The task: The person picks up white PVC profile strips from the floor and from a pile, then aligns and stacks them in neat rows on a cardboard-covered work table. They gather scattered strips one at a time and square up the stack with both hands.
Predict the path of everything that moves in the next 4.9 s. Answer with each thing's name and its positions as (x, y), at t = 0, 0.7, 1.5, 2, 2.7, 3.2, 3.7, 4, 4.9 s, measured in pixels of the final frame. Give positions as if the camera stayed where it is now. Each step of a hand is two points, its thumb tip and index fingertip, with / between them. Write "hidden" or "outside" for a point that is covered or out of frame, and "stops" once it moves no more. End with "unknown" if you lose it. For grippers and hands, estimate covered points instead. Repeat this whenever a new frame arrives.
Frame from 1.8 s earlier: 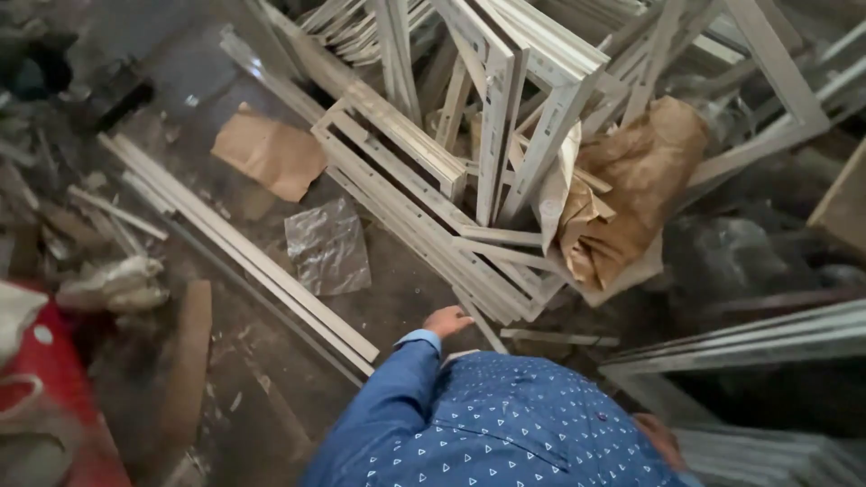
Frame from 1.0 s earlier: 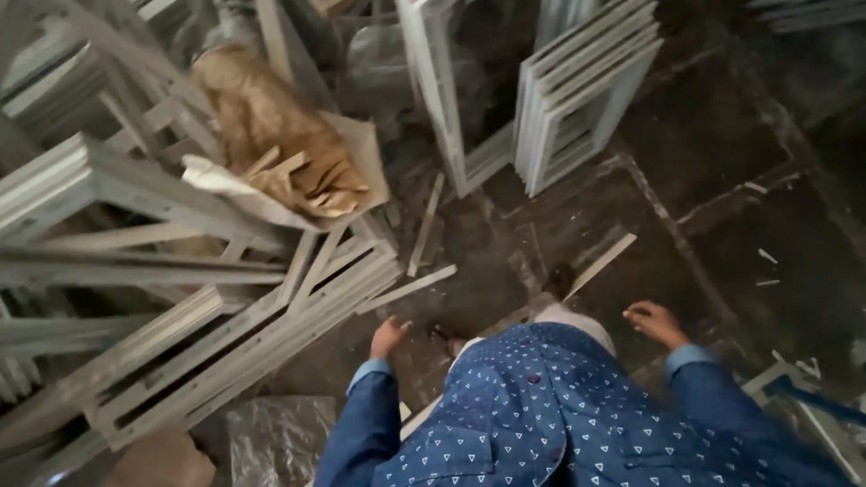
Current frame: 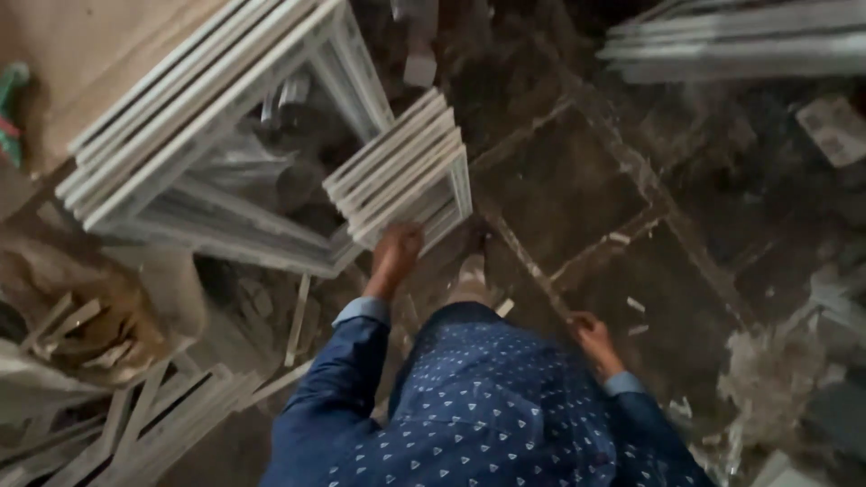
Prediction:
left hand: (421, 235)/(423, 232) (320, 2)/outside outside outside outside outside outside outside outside
right hand: (563, 316)/(561, 308) (638, 224)/(634, 226) outside outside outside outside outside outside unknown

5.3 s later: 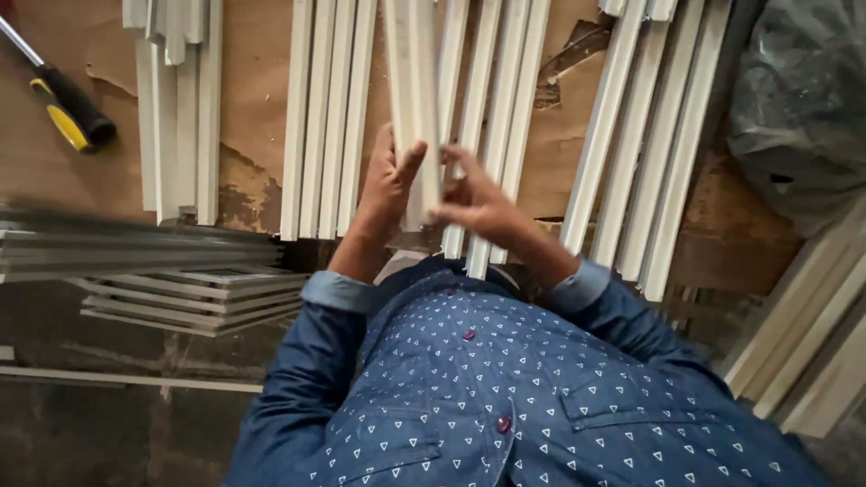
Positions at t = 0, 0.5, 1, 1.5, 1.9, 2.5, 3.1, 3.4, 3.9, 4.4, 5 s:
bundle of short white PVC strips: (411, 101) (351, 120) (351, 99) (428, 83) (396, 107) (342, 34) (371, 45) (403, 66) (420, 74) (432, 72) (401, 114)
short white PVC strip: hidden hidden hidden hidden hidden outside outside outside outside (443, 50) (380, 147)
left hand: (422, 143)/(418, 126) (396, 208)/(359, 164) (391, 204)/(365, 162) (435, 134)/(430, 108) (422, 199)/(388, 136) (373, 207)/(340, 138) (399, 195)/(370, 128) (426, 177)/(404, 117) (438, 169)/(424, 111) (445, 154)/(429, 116) (430, 194)/(420, 163)

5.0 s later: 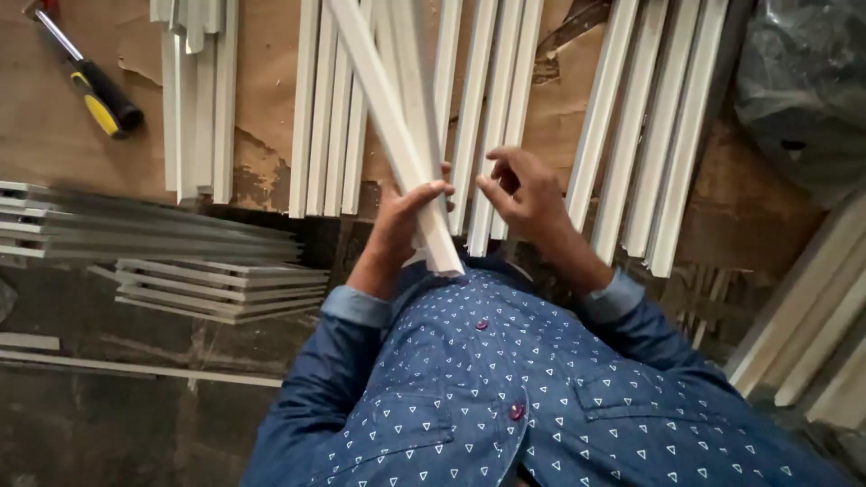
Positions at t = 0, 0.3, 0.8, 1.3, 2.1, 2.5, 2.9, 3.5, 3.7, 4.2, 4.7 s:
bundle of short white PVC strips: (413, 101) (319, 86) (241, 64) (248, 53) (236, 55) (237, 56) (243, 61) (241, 64) (239, 67) (263, 69) (245, 62)
short white PVC strip: (392, 135) (304, 123) (225, 120) (224, 87) (214, 92) (216, 92) (220, 99) (220, 103) (216, 103) (232, 100) (221, 103)
long white PVC strip: (445, 81) (441, 93) (463, 91) (488, 95) (465, 121) (469, 113) (455, 109) (454, 120) stops
group of long white PVC strips: (498, 115) (498, 115) (498, 115) (498, 115) (498, 115) (498, 115) (495, 114) (501, 111) (506, 134) (517, 141) (539, 146)
left hand: (441, 182)/(433, 153) (376, 189)/(331, 142) (295, 210)/(288, 173) (287, 190)/(290, 152) (270, 193)/(268, 145) (269, 191)/(270, 147) (272, 195)/(276, 153) (272, 198)/(273, 153) (269, 201)/(269, 155) (281, 201)/(283, 159) (269, 197)/(271, 154)
right hand: (478, 186)/(485, 161) (420, 152)/(431, 108) (443, 133)/(462, 104) (488, 158)/(521, 119) (466, 157)/(487, 134) (460, 157)/(501, 125) (459, 146)/(489, 101) (466, 157)/(489, 132) (513, 162)/(534, 144) (504, 168)/(552, 142) (534, 156)/(564, 160)

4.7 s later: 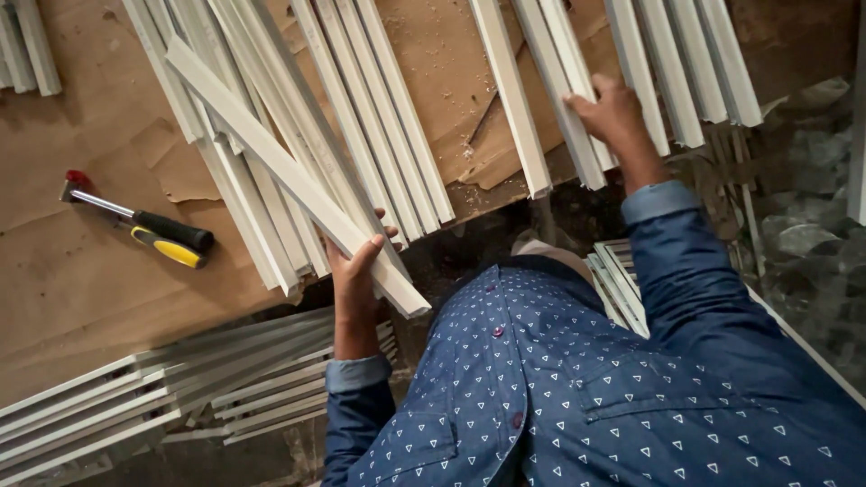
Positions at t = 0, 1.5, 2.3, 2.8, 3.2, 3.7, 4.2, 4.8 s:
bundle of short white PVC strips: (306, 129) (375, 118) (500, 40) (529, 42) (486, 24) outside outside outside
short white PVC strip: (298, 176) (349, 146) (456, 91) (473, 82) (465, 36) outside outside (504, 7)
long white PVC strip: (510, 95) (510, 95) (510, 95) (510, 95) (468, 137) (485, 98) (493, 96) (498, 57)
group of long white PVC strips: (566, 88) (538, 78) (522, 73) (523, 65) (506, 107) (505, 52) (503, 34) (531, 56)
left hand: (378, 238)/(352, 204) (425, 218)/(396, 184) (512, 129)/(477, 104) (520, 122)/(482, 72) (488, 71)/(434, 17) (496, 1)/outside outside (525, 42)/(477, 3)
right hand: (565, 98)/(590, 90) (516, 141)/(551, 79) (529, 126)/(536, 83) (521, 89)/(515, 56) (491, 64)/(494, 7) (490, 37)/outside (491, 12)/outside (514, 22)/outside

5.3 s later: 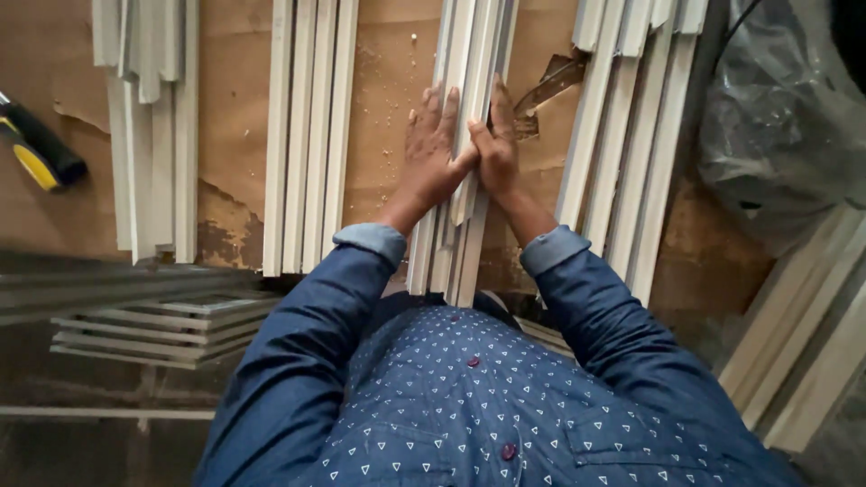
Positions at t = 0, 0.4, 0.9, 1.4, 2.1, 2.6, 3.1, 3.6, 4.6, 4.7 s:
left hand: (478, 145)/(451, 90) (468, 133)/(433, 79) (422, 201)/(407, 167) (364, 290)/(357, 275) (358, 306)/(351, 290) (223, 148)/(205, 138) outside (173, 11)/outside (275, 222)/(294, 206) (264, 191)/(310, 192)
right hand: (476, 121)/(495, 77) (476, 109)/(507, 64) (470, 132)/(518, 83) (460, 257)/(468, 238) (409, 308)/(400, 289) (394, 288)/(392, 271) (315, 286)/(320, 269) (291, 282)/(299, 265) (253, 255)/(254, 236) (234, 251)/(234, 242)

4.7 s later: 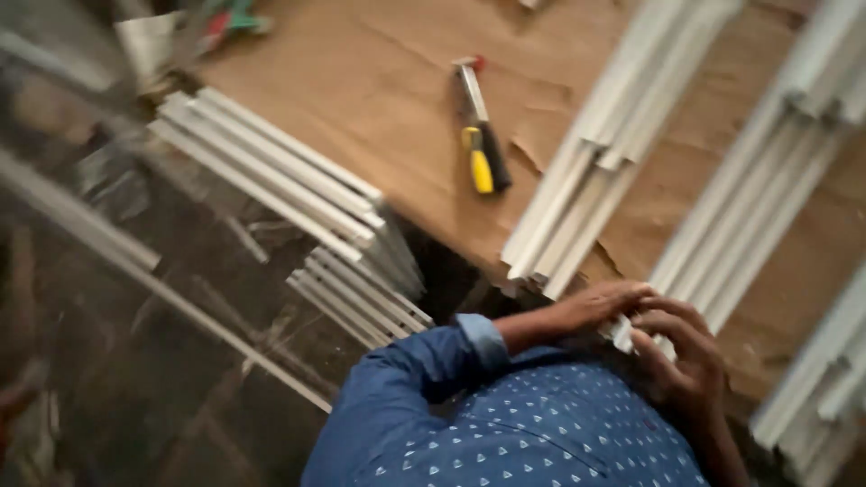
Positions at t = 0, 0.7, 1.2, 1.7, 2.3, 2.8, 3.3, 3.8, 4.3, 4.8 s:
left hand: (644, 287)/(659, 301) (784, 412)/(803, 396) (752, 463)/(728, 377) outside/(714, 483) (460, 415)/(462, 371) (500, 430)/(505, 402) (491, 448)/(499, 426) (620, 414)/(625, 401) (705, 412)/(716, 399) (727, 429)/(737, 418)
right hand: (636, 337)/(637, 328) (712, 429)/(700, 430) (765, 442)/(749, 410) (613, 415)/(582, 378) (528, 365)/(501, 365) (578, 480)/(568, 483) outside outside/(649, 483) outside (691, 460)/(688, 445)

